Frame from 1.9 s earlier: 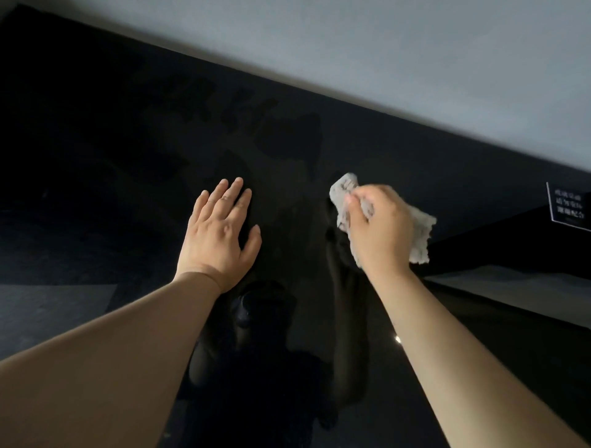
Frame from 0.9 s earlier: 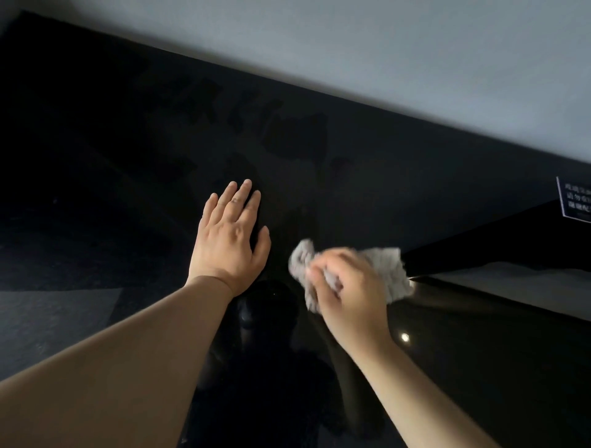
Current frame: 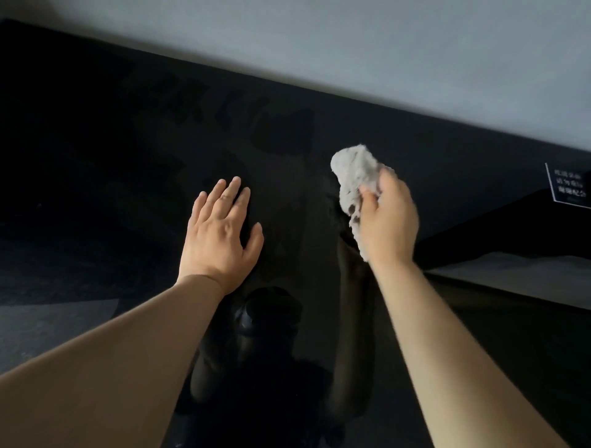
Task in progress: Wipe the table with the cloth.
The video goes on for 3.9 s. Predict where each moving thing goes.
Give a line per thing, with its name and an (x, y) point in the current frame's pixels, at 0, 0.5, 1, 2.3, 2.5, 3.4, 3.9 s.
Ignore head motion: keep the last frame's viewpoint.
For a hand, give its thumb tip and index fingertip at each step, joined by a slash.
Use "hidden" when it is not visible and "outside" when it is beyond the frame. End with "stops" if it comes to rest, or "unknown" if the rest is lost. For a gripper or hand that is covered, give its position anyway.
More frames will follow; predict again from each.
light gray cloth: (356, 185) (364, 175) (361, 130) (307, 278) (288, 415) (316, 383) outside
left hand: (258, 222)/(243, 187) (258, 221)/(243, 188) (257, 222)/(242, 188) (254, 220)/(242, 189) (245, 247)/(242, 217) (179, 377)/(175, 320) (187, 384)/(174, 321)
right hand: (365, 189)/(372, 165) (333, 202)/(347, 171) (358, 121)/(362, 123) (304, 281)/(299, 265) (276, 405)/(267, 383) (304, 384)/(303, 359) outside

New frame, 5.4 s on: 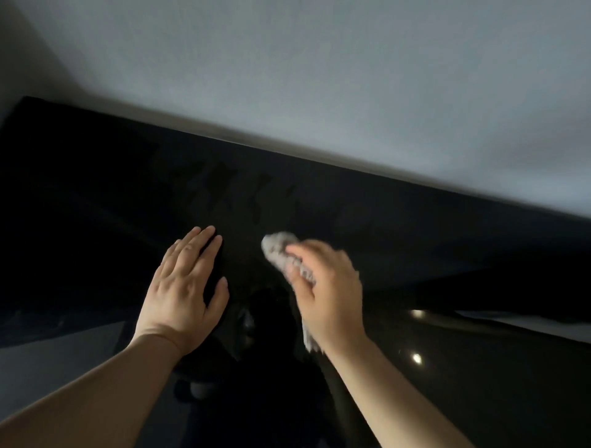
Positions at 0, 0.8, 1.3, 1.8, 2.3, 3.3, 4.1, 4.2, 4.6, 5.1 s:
light gray cloth: (301, 270) (348, 241) (319, 335) (289, 375) (281, 406) (331, 365) outside outside outside outside
left hand: (224, 276)/(215, 238) (222, 273)/(213, 237) (223, 274)/(213, 236) (224, 277)/(213, 236) (223, 273)/(212, 235) (155, 436)/(167, 378) (153, 447)/(162, 384) outside/(161, 386) outside/(159, 386) (153, 442)/(159, 386)
right hand: (291, 268)/(287, 248) (338, 228)/(338, 210) (310, 324)/(305, 303) (281, 369)/(275, 345) (276, 397)/(273, 367) (340, 345)/(326, 339) outside/(266, 444) outside outside outside

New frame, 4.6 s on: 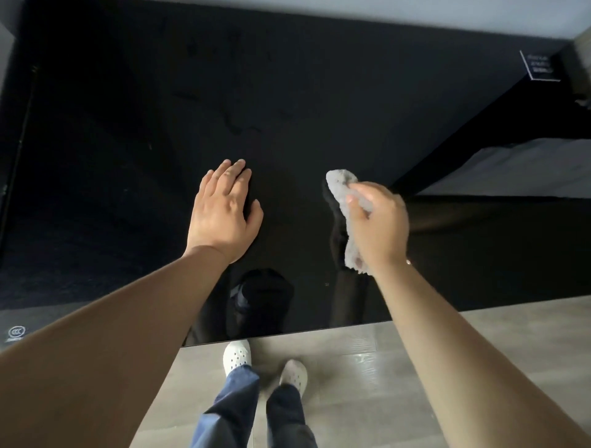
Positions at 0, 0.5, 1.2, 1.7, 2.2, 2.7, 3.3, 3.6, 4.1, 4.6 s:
light gray cloth: (349, 208) (361, 268) (334, 295) (333, 317) (341, 405) (333, 269) (310, 320) (331, 222) (321, 74) (279, 24)
left hand: (254, 199)/(242, 170) (253, 198)/(243, 169) (253, 198)/(242, 170) (252, 198)/(242, 169) (254, 199)/(244, 170) (254, 204)/(243, 168) (255, 204)/(244, 165) (232, 186)/(230, 158) (203, 98)/(185, 67) (198, 93)/(183, 75)
right hand: (355, 199)/(351, 186) (367, 255)/(355, 253) (335, 289)/(325, 279) (335, 316)/(322, 301) (337, 374)/(332, 359) (332, 260)/(329, 247) (308, 303)/(304, 299) (335, 196)/(333, 186) (321, 46)/(322, 40) (278, 26)/(273, 13)

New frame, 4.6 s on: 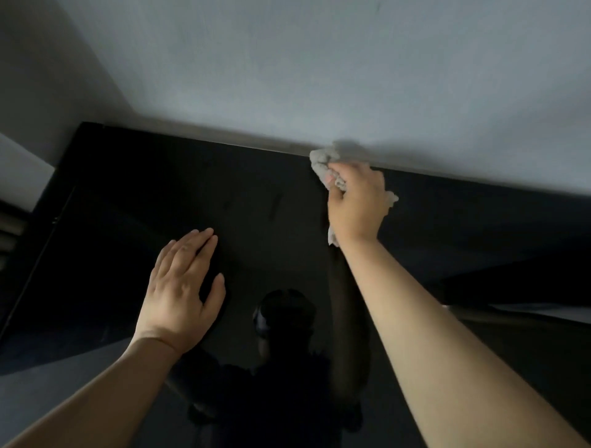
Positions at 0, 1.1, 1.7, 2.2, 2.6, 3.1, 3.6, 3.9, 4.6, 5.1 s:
light gray cloth: (336, 181) (357, 255) (337, 312) (294, 393) (302, 353) (329, 320) (335, 353) outside outside outside
left hand: (219, 272)/(211, 238) (217, 271)/(211, 239) (218, 269)/(212, 237) (217, 268)/(211, 236) (217, 268)/(211, 236) (220, 268)/(209, 235) (194, 388)/(199, 339) (194, 431)/(198, 371) (191, 434)/(195, 370) (190, 437)/(196, 372)
right hand: (334, 184)/(331, 168) (350, 249)/(349, 232) (329, 297)/(327, 284) (295, 375)/(289, 362) (298, 351)/(295, 336) (323, 321)/(316, 310) (341, 346)/(339, 331) outside/(265, 446) outside outside

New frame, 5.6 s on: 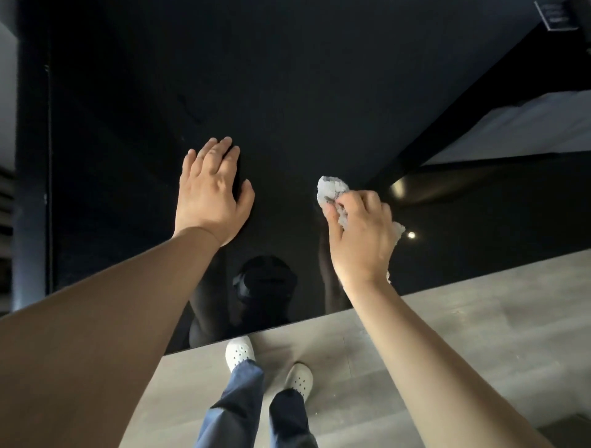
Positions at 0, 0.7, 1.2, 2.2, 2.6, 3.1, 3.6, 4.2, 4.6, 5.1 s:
light gray cloth: (341, 214) (356, 255) (297, 90) (248, 21) (223, 25) (251, 31) (254, 35) (265, 66) (258, 111) (241, 195)
left hand: (244, 178)/(231, 147) (246, 179)/(232, 147) (200, 102)/(175, 67) (190, 104)/(179, 79) (190, 106)/(179, 81) (189, 104)/(179, 79) (190, 101)/(178, 76) (189, 97)/(178, 73) (190, 101)/(176, 71) (188, 97)/(175, 67)
right hand: (333, 204)/(342, 210) (353, 221)/(355, 227) (290, 57)/(294, 62) (224, 8)/(230, 20) (205, 19)/(208, 22) (235, 20)/(237, 26) (238, 23)/(241, 28) (251, 55)/(254, 62) (243, 90)/(246, 97) (229, 175)/(229, 180)

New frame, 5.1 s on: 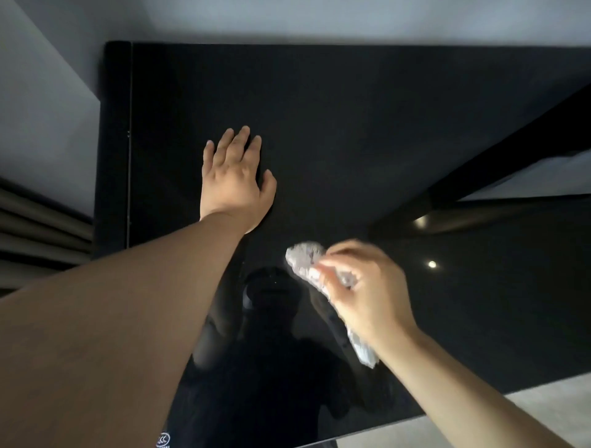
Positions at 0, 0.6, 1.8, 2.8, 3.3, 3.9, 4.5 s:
light gray cloth: (329, 286) (337, 293) (338, 357) (349, 373) (291, 172) (272, 72) (257, 74)
left hand: (265, 167)/(253, 135) (231, 283)/(224, 247) (236, 285)/(227, 247) (221, 252)/(211, 224) (175, 169)/(153, 130) (171, 168)/(156, 136) (170, 169)/(156, 138)
right hand: (317, 264)/(314, 267) (326, 268)/(324, 278) (334, 326)/(331, 327) (348, 337)/(346, 337) (286, 135)/(287, 139) (262, 30)/(261, 32) (245, 38)/(243, 40)

